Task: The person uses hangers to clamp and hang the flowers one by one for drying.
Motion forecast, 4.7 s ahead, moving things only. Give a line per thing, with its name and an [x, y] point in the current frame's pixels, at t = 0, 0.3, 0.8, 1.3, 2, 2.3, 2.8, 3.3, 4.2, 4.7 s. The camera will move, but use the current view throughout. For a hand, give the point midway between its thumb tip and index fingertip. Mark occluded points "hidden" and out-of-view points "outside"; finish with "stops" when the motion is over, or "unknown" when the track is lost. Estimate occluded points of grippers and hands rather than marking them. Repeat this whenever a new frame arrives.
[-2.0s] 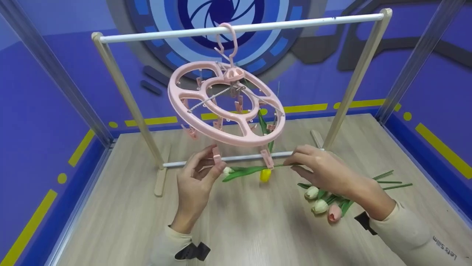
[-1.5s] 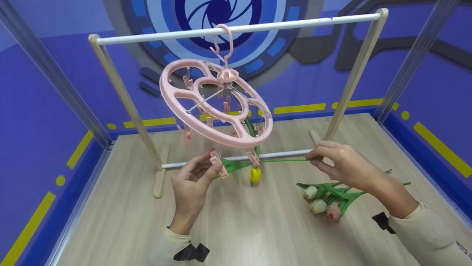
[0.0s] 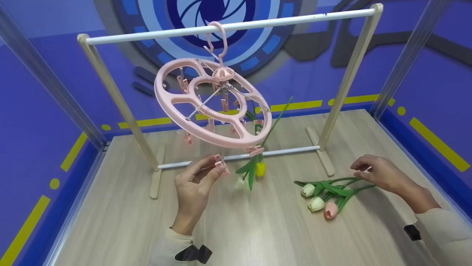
white tulip: [333, 183] [333, 183] [334, 182] [333, 183] [328, 169] [322, 170] [312, 173] [298, 176] [264, 176] [252, 177]
left hand: [224, 166] [223, 165] [223, 166] [223, 166] [225, 167] [227, 167] [229, 166] [232, 165] [240, 166] [245, 166]
right hand: [354, 174] [355, 179] [350, 181] [350, 184] [345, 171] [338, 171] [330, 172] [315, 173] [283, 172] [272, 173]

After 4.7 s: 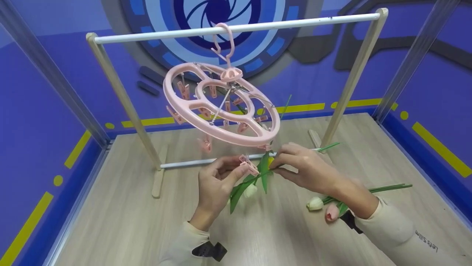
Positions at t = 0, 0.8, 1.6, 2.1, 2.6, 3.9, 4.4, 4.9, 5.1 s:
white tulip: [265, 158] [262, 164] [262, 164] [262, 164] [263, 158] [267, 153] [268, 148] [267, 146] [266, 143]
white tulip: [257, 177] [247, 179] [247, 179] [248, 179] [250, 177] [259, 172] [262, 168] [262, 155] [261, 155]
left hand: [248, 166] [250, 168] [250, 167] [251, 167] [244, 161] [217, 150] [223, 152] [230, 158] [232, 159]
right hand: [275, 174] [264, 176] [264, 177] [263, 177] [264, 177] [275, 171] [281, 166] stops

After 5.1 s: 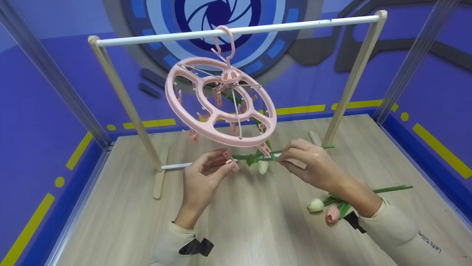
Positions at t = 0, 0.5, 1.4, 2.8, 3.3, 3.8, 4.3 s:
white tulip: [332, 200] [332, 200] [332, 200] [332, 200] [350, 195] [348, 192] [341, 184]
right hand: [281, 166] [301, 171] [340, 173] [365, 196] [364, 194] [362, 194] [361, 189]

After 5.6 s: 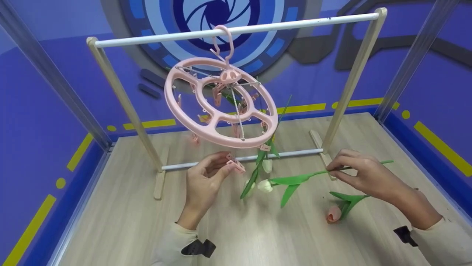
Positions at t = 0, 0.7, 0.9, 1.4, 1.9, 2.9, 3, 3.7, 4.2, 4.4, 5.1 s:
white tulip: [260, 160] [263, 159] [263, 159] [265, 157] [263, 160] [261, 164] [262, 164] [262, 161] [264, 161] [264, 161] [272, 155]
white tulip: [310, 175] [282, 173] [276, 172] [262, 174] [252, 174] [244, 172] [244, 172] [248, 170] [250, 168] [250, 168] [255, 163]
left hand: [235, 163] [238, 163] [239, 162] [243, 161] [246, 161] [245, 160] [245, 159] [207, 148] [210, 143] [210, 145] [218, 146]
right hand: [331, 177] [303, 173] [297, 171] [281, 171] [270, 171] [264, 171] [264, 171] [269, 170] [270, 170] [271, 171] [275, 167]

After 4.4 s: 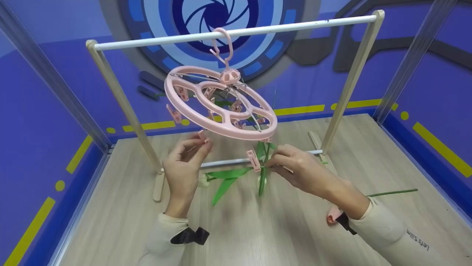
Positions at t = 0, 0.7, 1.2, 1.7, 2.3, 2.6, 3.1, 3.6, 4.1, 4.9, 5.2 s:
white tulip: [264, 163] [271, 156] [275, 147] [275, 142] [275, 147] [277, 147] stops
white tulip: [249, 169] [255, 164] [259, 160] [269, 155] [260, 160] [265, 160] stops
pink tulip: [333, 214] [333, 214] [333, 214] [333, 214] [333, 214] [333, 214] [333, 214] [333, 214] [333, 214] [359, 199] [360, 198]
left hand: [210, 147] [218, 148] [227, 157] [232, 160] stops
right hand: [270, 173] [275, 169] [277, 167] [276, 171] [302, 172] [319, 171] [340, 174] [354, 185] [364, 194] [372, 200] [371, 203]

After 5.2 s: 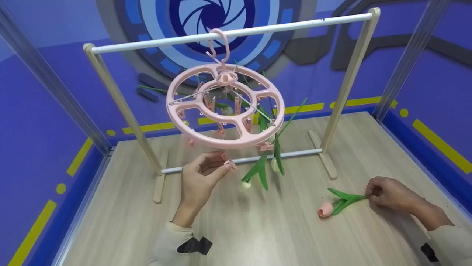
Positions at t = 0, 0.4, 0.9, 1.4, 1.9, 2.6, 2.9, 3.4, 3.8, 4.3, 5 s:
pink tulip: [357, 197] [352, 193] [348, 183] [327, 186] [296, 182] [270, 173] [255, 174] [243, 173] [241, 173] [238, 173] [245, 160]
left hand: [230, 163] [231, 163] [232, 163] [234, 163] [236, 162] [238, 161] [239, 161] [241, 160] [243, 161] [243, 161] [230, 158]
right hand: [371, 201] [364, 196] [350, 188] [335, 184] [315, 180] [289, 174] [278, 173] [267, 172] [261, 173] [259, 171] [284, 156]

